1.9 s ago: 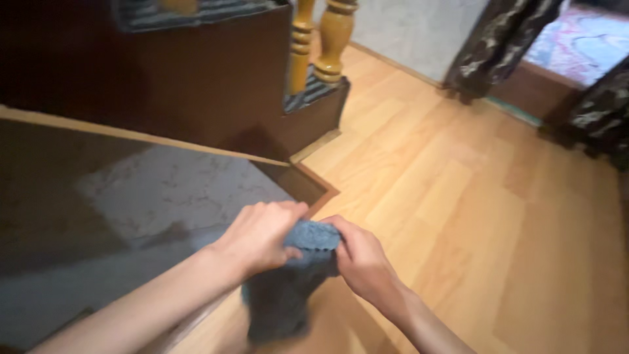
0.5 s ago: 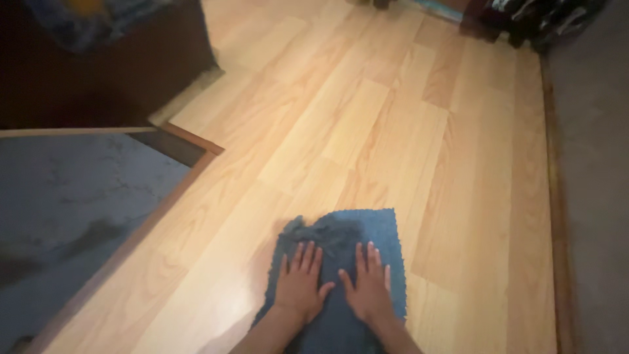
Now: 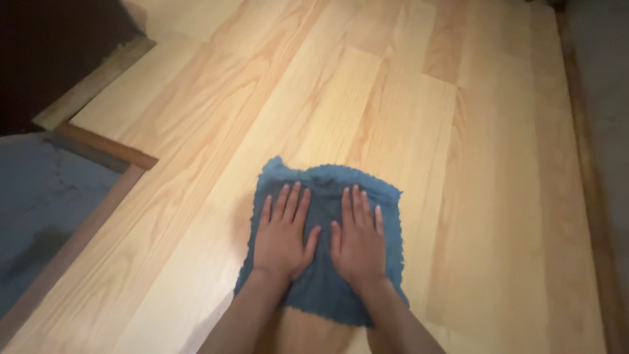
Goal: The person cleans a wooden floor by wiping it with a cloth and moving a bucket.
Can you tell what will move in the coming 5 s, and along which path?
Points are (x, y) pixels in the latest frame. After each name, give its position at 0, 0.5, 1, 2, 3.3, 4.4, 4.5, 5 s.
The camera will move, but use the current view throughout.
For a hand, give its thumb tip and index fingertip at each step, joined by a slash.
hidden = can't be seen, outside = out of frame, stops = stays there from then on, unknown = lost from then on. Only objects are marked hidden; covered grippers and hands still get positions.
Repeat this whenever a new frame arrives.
blue cleaning cloth: (322, 242) (210, 234) (123, 299) (543, 340) (573, 282) (218, 318) (221, 325) (368, 308)
left hand: (317, 228)/(304, 188) (191, 240)/(160, 204) (110, 303)/(58, 282) outside/(526, 309) (572, 281)/(567, 241) (204, 341)/(178, 302) outside/(174, 319) (368, 328)/(340, 289)
right hand: (335, 224)/(349, 191) (207, 222)/(223, 183) (119, 282)/(116, 238) (564, 346)/(596, 312) (575, 259)/(613, 237) (207, 301)/(222, 251) (207, 313)/(219, 261) (387, 296)/(390, 260)

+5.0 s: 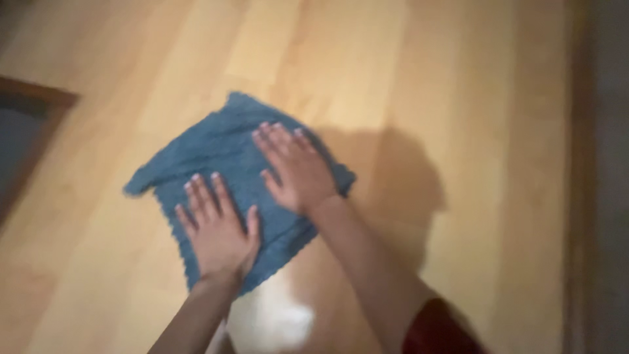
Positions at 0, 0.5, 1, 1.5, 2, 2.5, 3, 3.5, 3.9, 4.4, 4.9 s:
blue cleaning cloth: (246, 189) (449, 177) (379, 181) (128, 207) (41, 242) (210, 222) (438, 219) (468, 217) (479, 205) (486, 154) (477, 157)
left hand: (252, 208)/(211, 177) (442, 191)/(429, 147) (361, 192)/(357, 146) (105, 227)/(72, 181) (36, 270)/outside (207, 231)/(166, 195) (447, 252)/(417, 196) (473, 247)/(452, 196) (479, 217)/(465, 168) (487, 160)/(468, 116) (462, 178)/(447, 136)
right hand: (266, 173)/(258, 133) (474, 177)/(498, 145) (390, 181)/(422, 152) (134, 188)/(150, 141) (39, 253)/(26, 205) (226, 221)/(217, 180) (462, 230)/(488, 197) (488, 243)/(504, 208) (494, 202)/(513, 166) (496, 145)/(516, 109) (490, 165)/(512, 129)

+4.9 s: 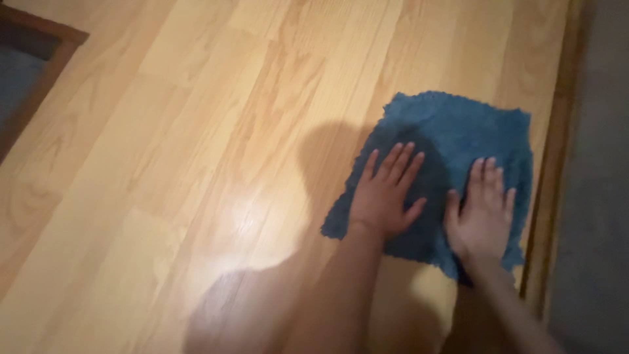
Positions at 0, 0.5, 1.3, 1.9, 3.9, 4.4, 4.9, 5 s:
blue cleaning cloth: (442, 181) (416, 206) (304, 192) (26, 140) (440, 239) (350, 240) (129, 238) (113, 240)
left hand: (422, 200)/(418, 153) (400, 226)/(396, 177) (289, 190)/(274, 132) outside (421, 269)/(423, 232) (319, 235)/(323, 212) (99, 271)/(69, 210) (86, 270)/(49, 209)
right hand: (453, 192)/(484, 159) (423, 231)/(461, 206) (316, 185)/(348, 144) (29, 124)/(30, 48) unknown

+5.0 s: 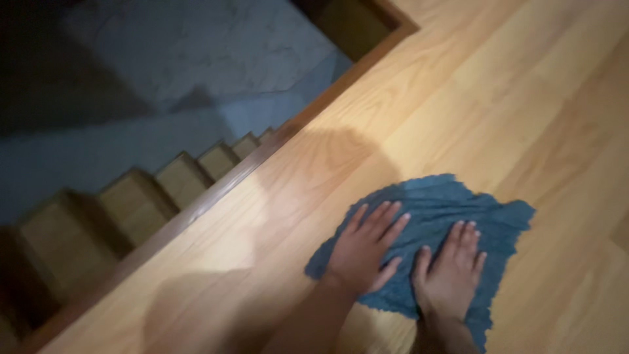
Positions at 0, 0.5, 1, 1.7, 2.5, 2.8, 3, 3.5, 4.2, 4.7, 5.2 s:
blue cleaning cloth: (421, 251) (412, 247) (426, 237) (423, 231) (450, 233) (523, 291) (616, 345) outside (457, 230) (349, 199) (397, 240)
left hand: (400, 262)/(406, 216) (389, 261)/(399, 212) (403, 248)/(418, 201) (401, 247)/(412, 200) (426, 263)/(429, 211) (504, 318)/(513, 263) outside/(615, 312) outside (430, 250)/(442, 198) (334, 230)/(318, 182) (399, 276)/(383, 231)
right hand: (427, 248)/(464, 224) (419, 244)/(457, 213) (431, 235)/(471, 207) (430, 230)/(470, 201) (456, 253)/(490, 224) (539, 314)/(579, 287) outside outside (455, 225)/(496, 206) (342, 201)/(368, 167) (421, 263)/(429, 225)

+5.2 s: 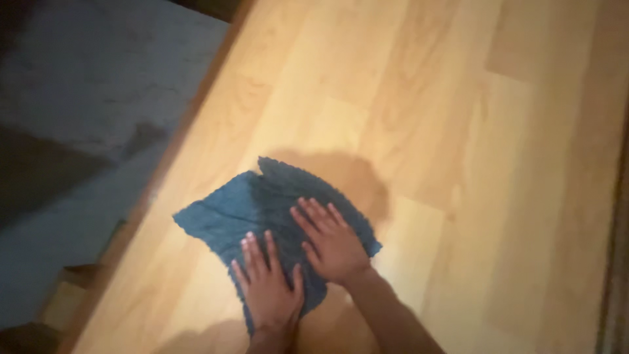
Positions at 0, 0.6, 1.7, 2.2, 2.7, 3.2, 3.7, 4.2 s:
blue cleaning cloth: (277, 236) (490, 264) (540, 228) (543, 229) (538, 231) (522, 216) (546, 170) (536, 197)
left hand: (297, 265)/(263, 234) (481, 295)/(472, 241) (532, 253)/(542, 208) (539, 248)/(546, 206) (518, 271)/(525, 229) (506, 256)/(514, 212) (532, 207)/(534, 169) (520, 235)/(521, 189)
right hand: (305, 245)/(295, 209) (507, 284)/(533, 247) (532, 241)/(558, 197) (538, 236)/(559, 200) (526, 260)/(556, 225) (505, 241)/(532, 205) (532, 198)/(560, 161) (525, 223)/(561, 188)

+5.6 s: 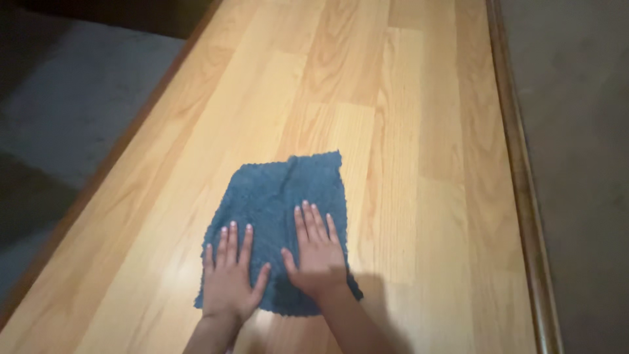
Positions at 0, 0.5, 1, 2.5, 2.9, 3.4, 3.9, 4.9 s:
blue cleaning cloth: (279, 236) (255, 259) (159, 256) (378, 264) (407, 259) (314, 241) (275, 221) outside
left hand: (267, 265)/(247, 223) (255, 268)/(230, 233) (172, 259)/(142, 222) (378, 280)/(365, 240) (396, 278)/(387, 231) (306, 248)/(290, 209) (272, 227)/(250, 193) (68, 266)/(33, 226)
right hand: (285, 251)/(301, 208) (271, 272)/(291, 234) (191, 238)/(211, 193) (389, 273)/(402, 232) (412, 276)/(442, 246) (324, 241)/(348, 206) (287, 225)/(295, 190) (97, 296)/(102, 229)

